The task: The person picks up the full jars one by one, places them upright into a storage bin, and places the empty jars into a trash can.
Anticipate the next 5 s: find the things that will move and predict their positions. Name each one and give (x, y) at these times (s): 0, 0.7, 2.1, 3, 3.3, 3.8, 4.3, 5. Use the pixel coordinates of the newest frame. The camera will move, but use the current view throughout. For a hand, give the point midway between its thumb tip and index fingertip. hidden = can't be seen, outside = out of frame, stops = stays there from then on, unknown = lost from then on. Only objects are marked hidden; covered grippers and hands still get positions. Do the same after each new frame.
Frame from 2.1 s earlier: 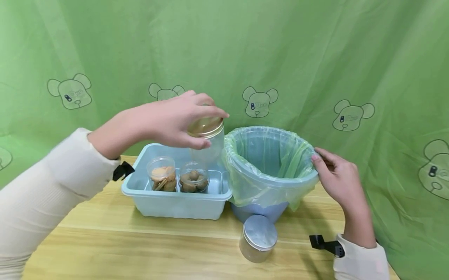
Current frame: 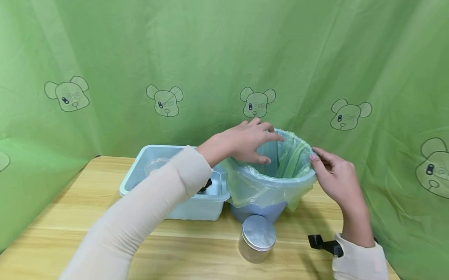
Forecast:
empty clear jar with silver lid: (257, 240) (257, 240) (257, 240) (257, 240) (259, 242) (263, 248) (262, 247) (265, 250)
left hand: (287, 151) (282, 149) (291, 226) (283, 243) (280, 246) (283, 254) (283, 255) (286, 258)

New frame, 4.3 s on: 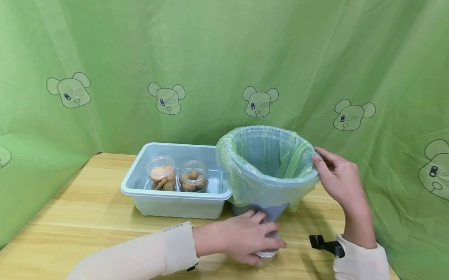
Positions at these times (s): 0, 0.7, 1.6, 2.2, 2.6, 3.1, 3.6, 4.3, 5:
empty clear jar with silver lid: (264, 247) (267, 250) (281, 246) (283, 232) (277, 212) (280, 179) (270, 151) (271, 154) (269, 158)
left hand: (284, 255) (287, 258) (299, 252) (302, 235) (300, 209) (301, 174) (290, 146) (289, 150) (287, 154)

